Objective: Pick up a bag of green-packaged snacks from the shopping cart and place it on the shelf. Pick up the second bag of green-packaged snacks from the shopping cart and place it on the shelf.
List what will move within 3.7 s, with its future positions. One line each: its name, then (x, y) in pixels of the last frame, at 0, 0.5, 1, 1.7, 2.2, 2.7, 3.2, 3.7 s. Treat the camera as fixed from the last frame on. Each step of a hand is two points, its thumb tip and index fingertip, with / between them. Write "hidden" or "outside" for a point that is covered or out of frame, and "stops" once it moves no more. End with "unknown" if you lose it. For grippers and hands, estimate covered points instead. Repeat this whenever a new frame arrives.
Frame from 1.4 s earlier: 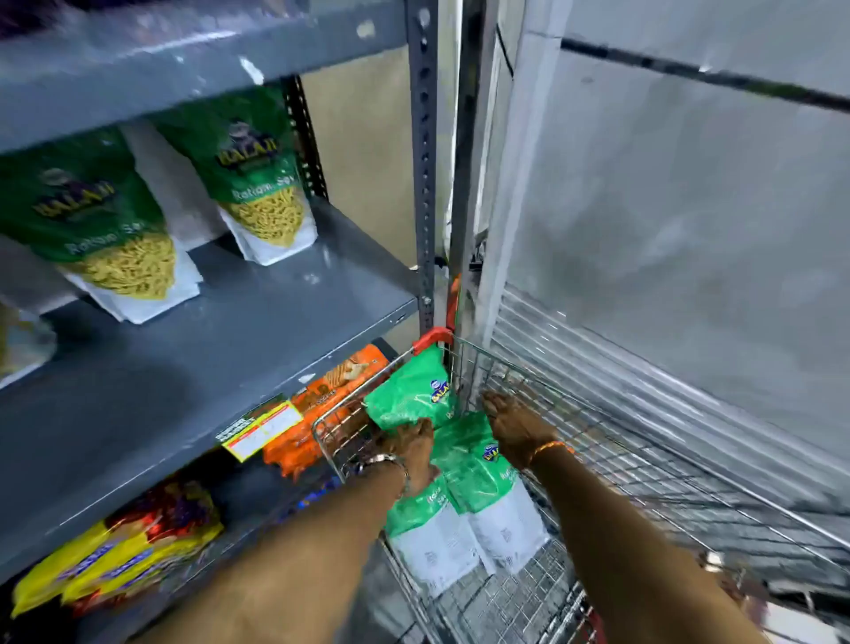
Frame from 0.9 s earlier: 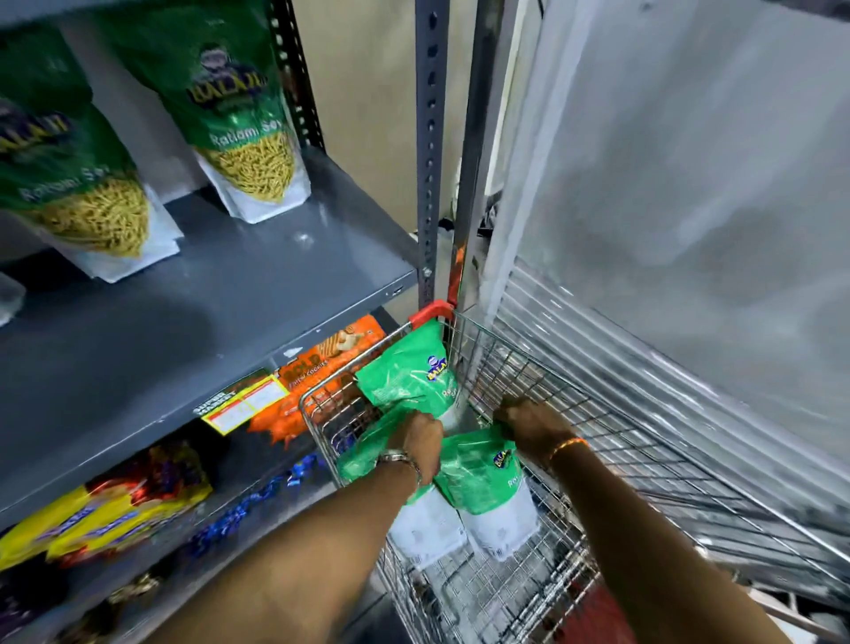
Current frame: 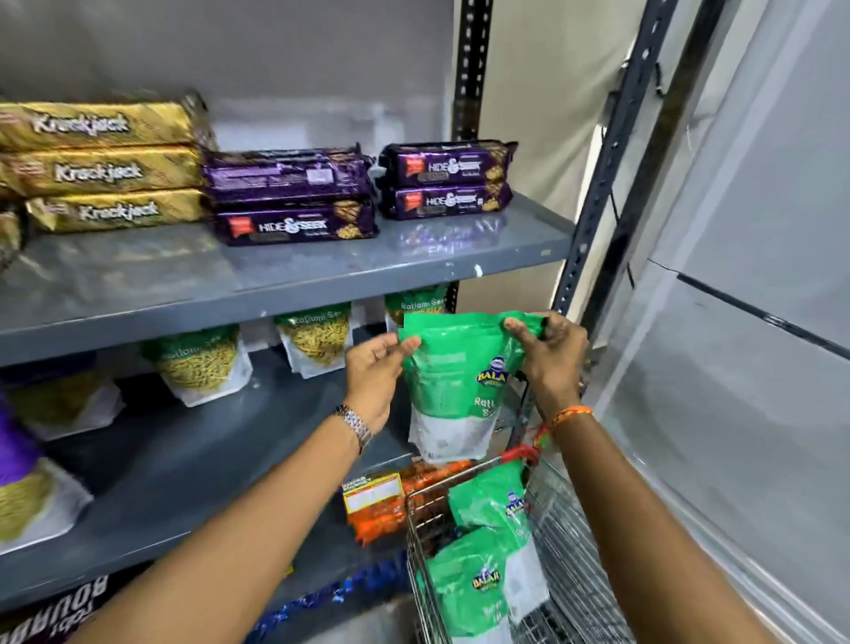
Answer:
green Balaji snack bag: (460, 382) (430, 351) (432, 356) (442, 343) stops
green Balaji snack bag: (471, 591) (471, 591) (471, 591) (471, 591) (481, 600) (524, 568) (337, 450) (300, 386)
left hand: (418, 347)/(417, 349) (387, 342)/(389, 344) (393, 337)/(424, 346) (458, 507)/(449, 485) (461, 562)/(460, 556) (484, 554)/(485, 536) (294, 393)/(278, 372) (261, 353)/(248, 359)
right hand: (502, 327)/(513, 327) (451, 363)/(455, 338) (426, 424)/(428, 400) (507, 532)/(489, 504) (505, 556)/(493, 526) (568, 566)/(557, 561) (414, 369)/(410, 385) (344, 367)/(347, 343)

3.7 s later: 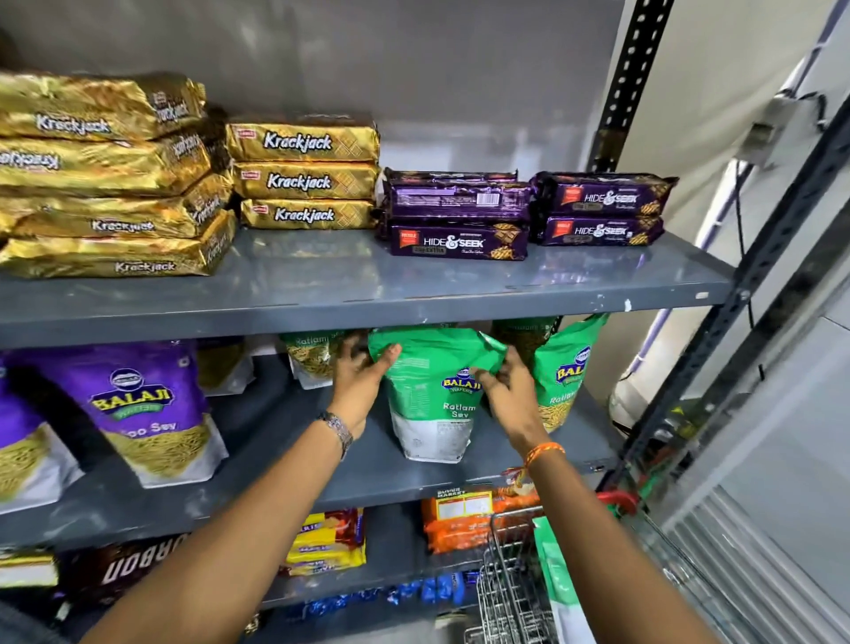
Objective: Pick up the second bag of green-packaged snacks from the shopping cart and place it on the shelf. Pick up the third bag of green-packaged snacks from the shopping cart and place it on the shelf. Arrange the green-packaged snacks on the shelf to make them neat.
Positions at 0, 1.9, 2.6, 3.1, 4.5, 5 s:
green Balaji snack bag: (434, 392) (447, 371) (447, 371) (447, 371) (438, 391) (443, 389)
green Balaji snack bag: (558, 582) (614, 602) (440, 479) (314, 407) (289, 407) (297, 404)
left hand: (402, 355)/(384, 358) (578, 562)/(576, 568) (371, 446)/(374, 447) (253, 387)/(246, 382) (303, 435)/(270, 409) (308, 433)/(281, 405)
right hand: (470, 380)/(474, 357) outside/(611, 623) (444, 559)/(460, 503) (310, 470)/(332, 429) (410, 458)/(460, 394) (414, 443)/(472, 412)

